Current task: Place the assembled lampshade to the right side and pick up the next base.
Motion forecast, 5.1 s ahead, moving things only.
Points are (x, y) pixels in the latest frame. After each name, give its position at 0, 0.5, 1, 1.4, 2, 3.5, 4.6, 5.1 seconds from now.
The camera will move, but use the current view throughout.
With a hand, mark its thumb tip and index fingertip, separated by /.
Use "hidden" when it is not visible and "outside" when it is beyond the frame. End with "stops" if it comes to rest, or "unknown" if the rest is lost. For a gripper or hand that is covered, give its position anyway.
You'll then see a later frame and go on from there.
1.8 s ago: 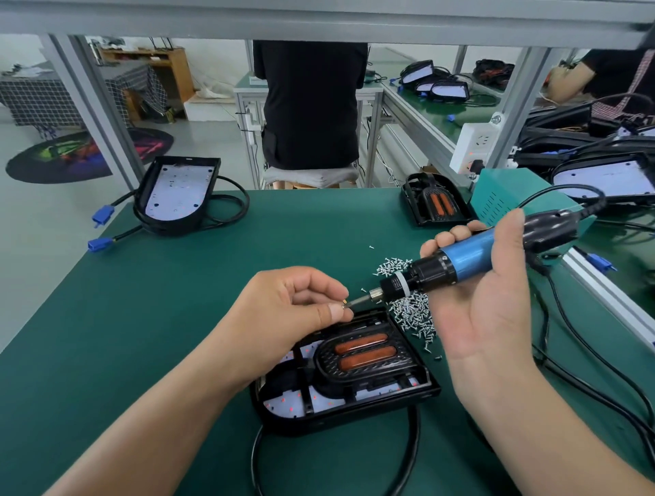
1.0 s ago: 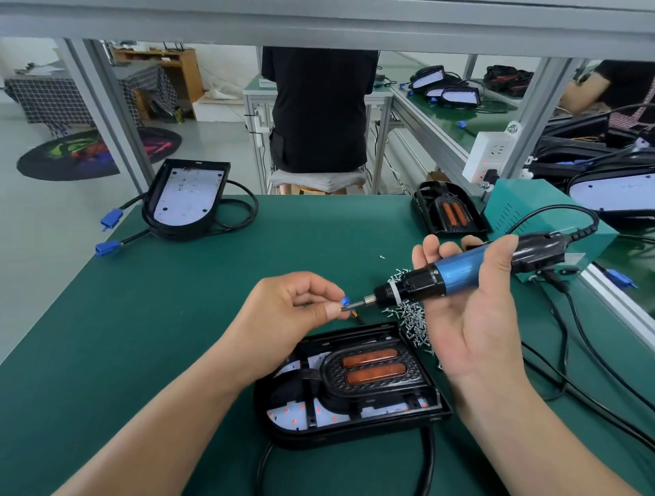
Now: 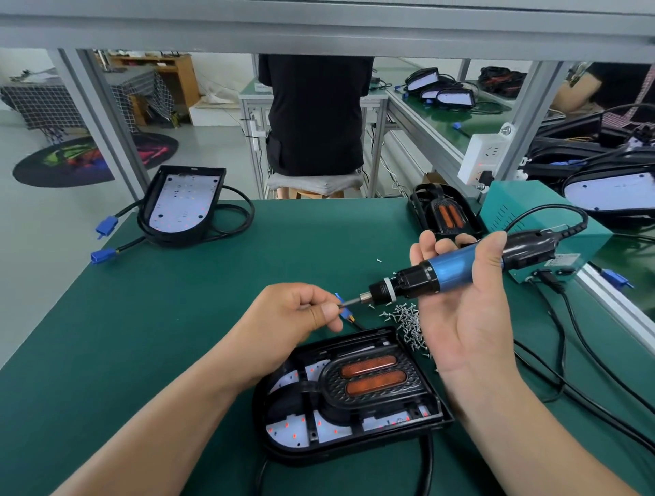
small silver screw: (340, 306) (340, 308) (340, 310) (340, 312) (340, 309) (244, 248) stops
small silver screw: hidden hidden hidden hidden hidden (294, 303) hidden (331, 305)
left hand: (331, 305)/(334, 320) (326, 310)/(333, 323) (333, 310)/(333, 321) (329, 314)/(337, 318) (329, 310)/(336, 311) (294, 297)/(310, 292) (313, 307)/(320, 301) (320, 307)/(333, 308)
right hand: (494, 236)/(459, 243) (477, 229)/(457, 233) (479, 233)/(461, 237) (482, 231)/(463, 237) (490, 230)/(472, 236) (478, 236)/(471, 242) (462, 231)/(451, 241) (462, 229)/(453, 237)

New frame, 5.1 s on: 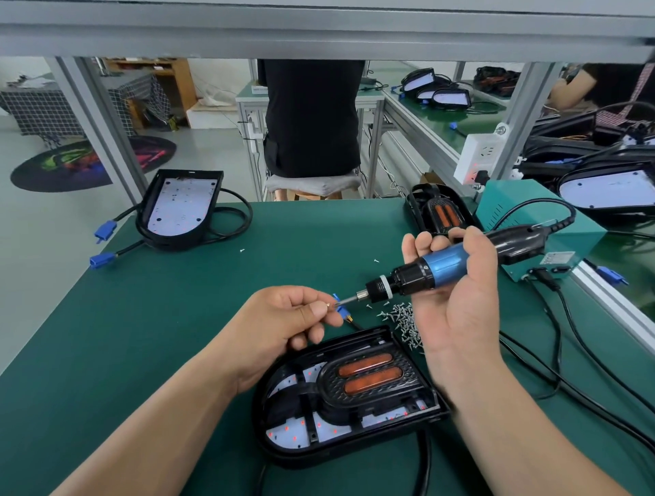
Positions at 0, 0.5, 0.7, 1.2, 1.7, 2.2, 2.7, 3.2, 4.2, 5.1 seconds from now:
blue and black electric screwdriver: (447, 264) (444, 265) (443, 264) (441, 262) (464, 261) (506, 259) (495, 259) (487, 260) (444, 250) (458, 241)
small silver screw: (329, 306) (332, 305) (332, 305) (333, 303) (345, 306) (390, 337) (389, 341) (389, 344) (381, 344) hidden
left hand: (318, 308)/(331, 309) (320, 309)/(330, 313) (321, 309)/(331, 312) (323, 306)/(336, 304) (323, 317)/(313, 332) (339, 340)/(320, 351) (344, 341)/(321, 353) (345, 341)/(321, 352) (342, 342)/(319, 349) (341, 338)/(324, 352)
right hand: (457, 229)/(448, 237) (455, 230)/(446, 237) (452, 228)/(446, 238) (467, 226)/(444, 238) (488, 223)/(464, 234) (517, 217)/(497, 228) (504, 218)/(489, 222) (493, 217)/(480, 218) (433, 201)/(418, 203) (451, 199)/(436, 194)

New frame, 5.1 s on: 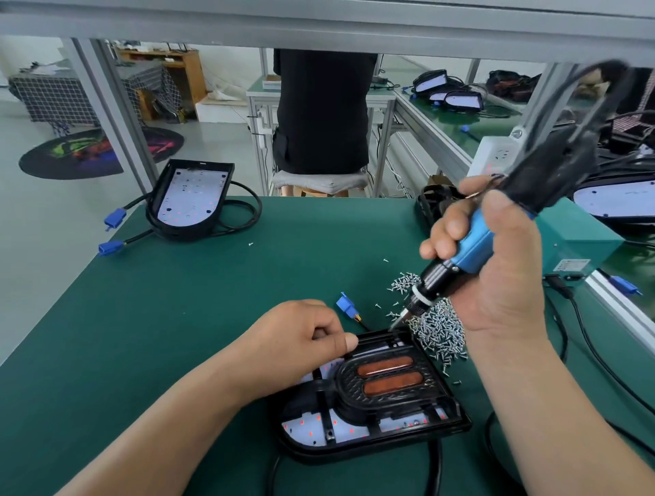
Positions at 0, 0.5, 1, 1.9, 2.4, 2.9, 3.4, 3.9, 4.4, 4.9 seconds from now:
blue and black electric screwdriver: (478, 242) (468, 258) (466, 244) (457, 251) (449, 253) (450, 253) (448, 252) (449, 249) (448, 255) (437, 255)
small silver screw: hidden hidden hidden hidden (333, 300) (332, 302) (334, 301) (336, 305) (338, 312) (327, 343)
left hand: (350, 337)/(333, 350) (311, 295)/(324, 284) (317, 300)/(318, 297) (324, 305)/(329, 305) (330, 308)/(334, 300) (332, 308)/(334, 300) (337, 307)/(335, 298) (334, 313)/(333, 302) (337, 319)/(339, 298) (302, 347)/(310, 359)
right hand: (474, 198)/(457, 193) (477, 219)/(464, 224) (475, 202)/(464, 211) (474, 211)/(460, 224) (462, 214)/(454, 224) (463, 214)/(453, 223) (463, 212)/(454, 221) (457, 213)/(457, 205) (459, 216)/(451, 225) (438, 211)/(433, 215)

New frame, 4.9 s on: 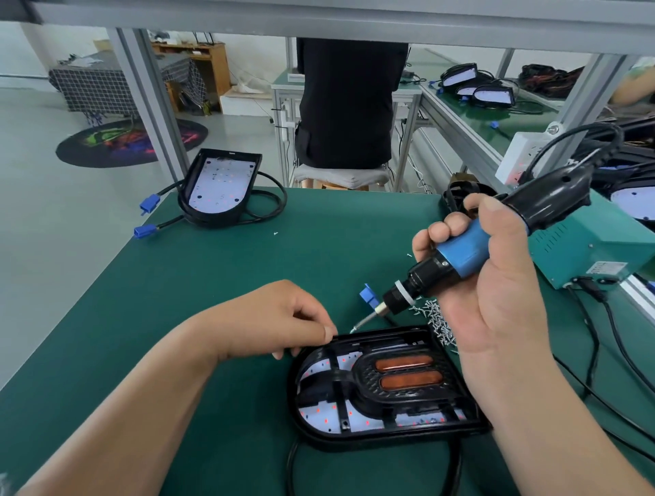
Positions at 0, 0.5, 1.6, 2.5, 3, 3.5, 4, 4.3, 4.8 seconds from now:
blue and black electric screwdriver: (468, 248) (435, 264) (409, 270) (551, 254) (599, 268) (608, 272) (612, 272) (607, 272) (593, 268)
black lamp housing with orange strips: (384, 387) (380, 393) (380, 391) (394, 400) stops
small silver screw: (352, 330) (337, 354) hidden hidden hidden hidden hidden hidden hidden
bunch of small silver screws: hidden hidden hidden hidden hidden hidden (446, 297) (417, 250) (357, 260)
left hand: (326, 334)/(334, 346) (329, 331)/(337, 340) (329, 333)/(335, 342) (366, 307)/(369, 311) (470, 336)/(457, 295) (451, 317)/(453, 318) (445, 293)/(450, 292) (422, 247)/(424, 245) (369, 253)/(371, 250)
right hand: (471, 204)/(466, 208) (437, 223)/(429, 217) (380, 246)/(386, 233) (576, 215)/(556, 225) (633, 235)/(610, 245) (641, 238)/(621, 248) (639, 238)/(623, 250) (634, 237)/(619, 249) (615, 234)/(605, 246)

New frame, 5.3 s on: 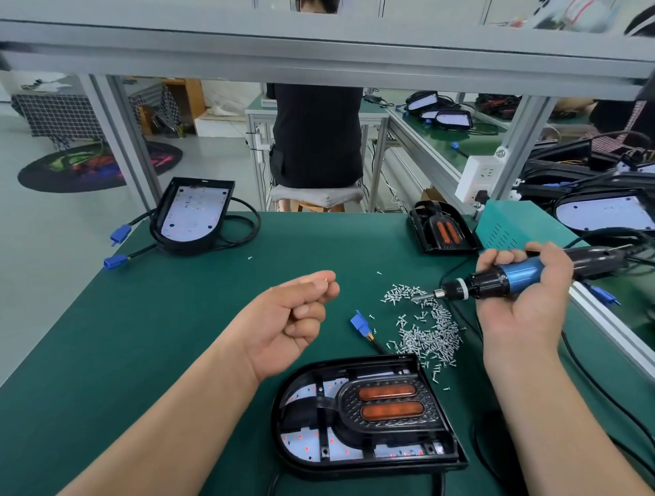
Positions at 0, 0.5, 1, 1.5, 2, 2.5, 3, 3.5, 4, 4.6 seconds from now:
blue and black electric screwdriver: (522, 274) (462, 275) (461, 272) (457, 272) (445, 269) (445, 275) (461, 273) (411, 300) (399, 313) (386, 327)
black lamp housing with orange strips: (364, 416) (364, 416) (364, 416) (364, 416) (364, 416) (364, 416) (364, 416) (362, 424) (360, 428) (356, 430)
small silver screw: hidden (336, 309) (348, 317) (347, 318) (344, 319) (344, 321) (351, 350) (330, 435) (320, 448) (315, 455)
left hand: (325, 290)/(335, 282) (331, 316)/(341, 309) (340, 328)/(343, 317) (341, 331)/(344, 320) (339, 332)/(337, 320) (337, 333)/(339, 322) (328, 333)/(321, 353) (327, 366)/(325, 369) (329, 366)/(326, 371) (333, 370)/(307, 383)
right hand: (532, 242)/(528, 251) (473, 236)/(463, 238) (475, 234)/(466, 239) (470, 234)/(461, 240) (470, 230)/(453, 237) (469, 237)/(447, 248) (471, 228)/(453, 239) (403, 257)/(386, 258) (377, 279)/(365, 268) (372, 300)/(347, 286)

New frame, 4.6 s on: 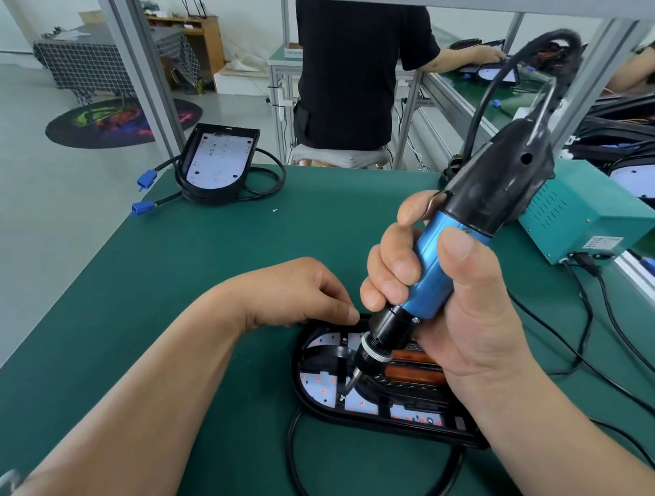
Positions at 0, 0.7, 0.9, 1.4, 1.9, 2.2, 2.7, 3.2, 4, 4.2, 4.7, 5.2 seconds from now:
blue and black electric screwdriver: (435, 268) (472, 250) (474, 242) (499, 233) (506, 232) (511, 231) (516, 229) (515, 227) (513, 225) (512, 224) (508, 221) (507, 220)
left hand: (361, 321)/(336, 330) (356, 323)/(346, 330) (347, 285)/(353, 300) (347, 256)/(353, 264) (355, 273)/(370, 268) (356, 262)/(367, 265) (364, 274)/(375, 273) (363, 278)/(369, 273) (365, 282)/(368, 275) stops
right hand: (425, 235)/(391, 226) (477, 205)/(434, 197) (491, 192)/(465, 195) (518, 190)/(502, 197) (522, 189)/(510, 195) (528, 189)/(518, 196) (534, 185)/(523, 193) (535, 184)/(525, 191) (534, 182)/(524, 189) (535, 181)/(522, 187) (528, 176)/(520, 184) (519, 182)/(523, 165)

